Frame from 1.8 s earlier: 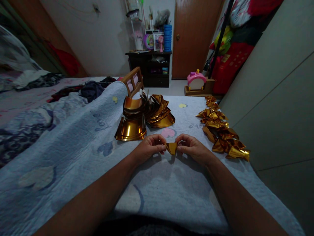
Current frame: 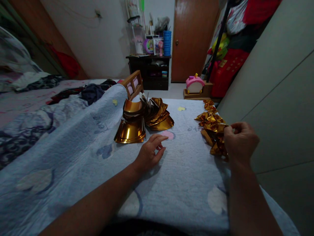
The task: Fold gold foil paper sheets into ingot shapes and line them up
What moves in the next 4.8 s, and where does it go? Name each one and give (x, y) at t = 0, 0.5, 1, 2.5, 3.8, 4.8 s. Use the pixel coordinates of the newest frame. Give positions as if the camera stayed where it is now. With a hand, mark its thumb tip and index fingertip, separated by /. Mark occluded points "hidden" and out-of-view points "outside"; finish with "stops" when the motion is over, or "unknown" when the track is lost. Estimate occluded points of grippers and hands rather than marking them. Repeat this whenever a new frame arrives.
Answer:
gold foil sheet with white back: (130, 132) (130, 132) (130, 132) (130, 128) (149, 128) (164, 144)
left hand: (163, 148)/(169, 139) (160, 144)/(165, 141) (142, 128)/(140, 123) (138, 132)/(140, 135) (148, 131)/(145, 129) (160, 142)/(158, 134)
right hand: (229, 128)/(229, 129) (207, 130)/(205, 129) (182, 144)/(178, 143) (181, 143)/(179, 145) (178, 144)/(176, 141) (174, 152)/(169, 144)

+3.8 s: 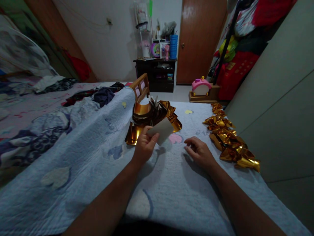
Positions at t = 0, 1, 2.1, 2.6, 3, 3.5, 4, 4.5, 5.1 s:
gold foil sheet with white back: (161, 131) (174, 148) (177, 155) (180, 153) (181, 153) stops
left hand: (159, 134)/(156, 132) (170, 145)/(167, 137) (174, 152)/(174, 149) (175, 147)/(176, 147) (177, 150)/(170, 153) (176, 146)/(173, 149) stops
right hand: (187, 147)/(185, 145) (183, 156)/(179, 148) (182, 154)/(182, 157) (183, 150)/(186, 150) (183, 149)/(184, 138) (184, 147)/(186, 149) (185, 147)/(187, 150) (185, 147)/(187, 150) (183, 148)/(186, 152)

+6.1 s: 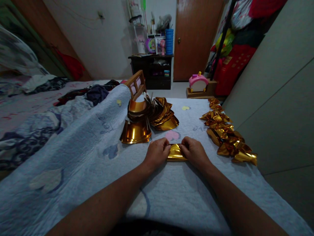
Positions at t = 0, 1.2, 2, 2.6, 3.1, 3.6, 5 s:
left hand: (169, 147)/(169, 149) (172, 148)/(173, 154) (171, 155)/(174, 152) (172, 160)/(172, 152) (170, 160)/(171, 153) (170, 160)/(171, 154) (173, 154)/(174, 155)
right hand: (181, 146)/(182, 148) (181, 145)/(183, 141) (179, 149)/(177, 149) (173, 156)/(177, 151) (178, 158)/(181, 146) (189, 156)/(187, 143) (174, 154)/(173, 155)

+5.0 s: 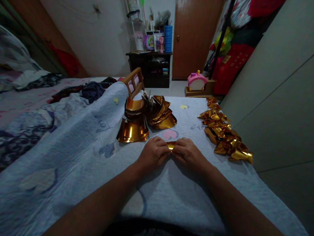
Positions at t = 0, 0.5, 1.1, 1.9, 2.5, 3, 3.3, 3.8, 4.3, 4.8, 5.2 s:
gold foil sheet with white back: (171, 147) (171, 143) (171, 139) (172, 147) stops
left hand: (171, 152)/(171, 154) (166, 145)/(167, 147) (167, 143)/(169, 144) (166, 154)/(167, 154) (167, 153)/(169, 158) (165, 152)/(166, 156) (165, 152)/(165, 155) (165, 151)/(164, 154) stops
right hand: (172, 153)/(170, 154) (182, 145)/(181, 147) (181, 144)/(178, 146) (181, 150)/(177, 152) (176, 152)/(174, 156) (178, 151)/(177, 154) (179, 150)/(179, 154) (178, 148)/(179, 152) stops

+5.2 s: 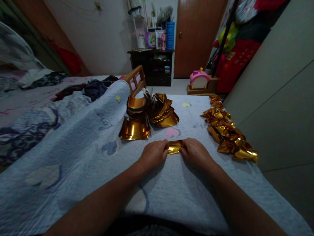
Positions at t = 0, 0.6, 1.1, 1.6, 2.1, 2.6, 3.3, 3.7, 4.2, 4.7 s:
left hand: (167, 150)/(167, 151) (168, 150)/(167, 152) (169, 153)/(167, 154) (168, 156)/(167, 158) (169, 152)/(167, 156) (169, 152)/(167, 154) (169, 153)/(168, 152) (171, 152)/(169, 154) (171, 162)/(173, 162) (169, 166)/(172, 163)
right hand: (182, 147)/(182, 149) (181, 148)/(182, 151) (182, 149)/(182, 151) (184, 153)/(183, 157) (183, 150)/(182, 153) (183, 149)/(182, 153) (182, 150)/(183, 151) (181, 149)/(182, 151) (178, 148)/(176, 152) (172, 150)/(175, 147)

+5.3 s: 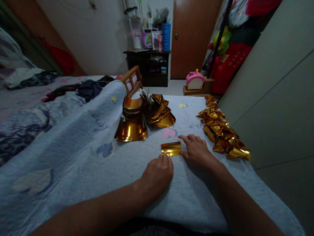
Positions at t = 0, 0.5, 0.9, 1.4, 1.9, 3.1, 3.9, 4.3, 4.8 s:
gold foil sheet with white back: (171, 149) (171, 149) (171, 149) (171, 150) (170, 150) (174, 136) (172, 131) (178, 146) (172, 142)
left hand: (164, 167)/(168, 164) (169, 165)/(171, 160) (166, 166)/(170, 162) (161, 167)/(163, 164) (160, 165)/(160, 167) (181, 156)/(180, 139) (171, 138)/(173, 136) (174, 147)/(176, 148) (167, 137)/(159, 132)
right hand: (181, 151)/(178, 137) (181, 146)/(181, 135) (175, 151)/(175, 136) (179, 151)/(177, 137) (182, 151)/(176, 142) (179, 150)/(177, 144) (179, 140)/(182, 132) (182, 136)/(185, 138) (179, 137)/(184, 134)

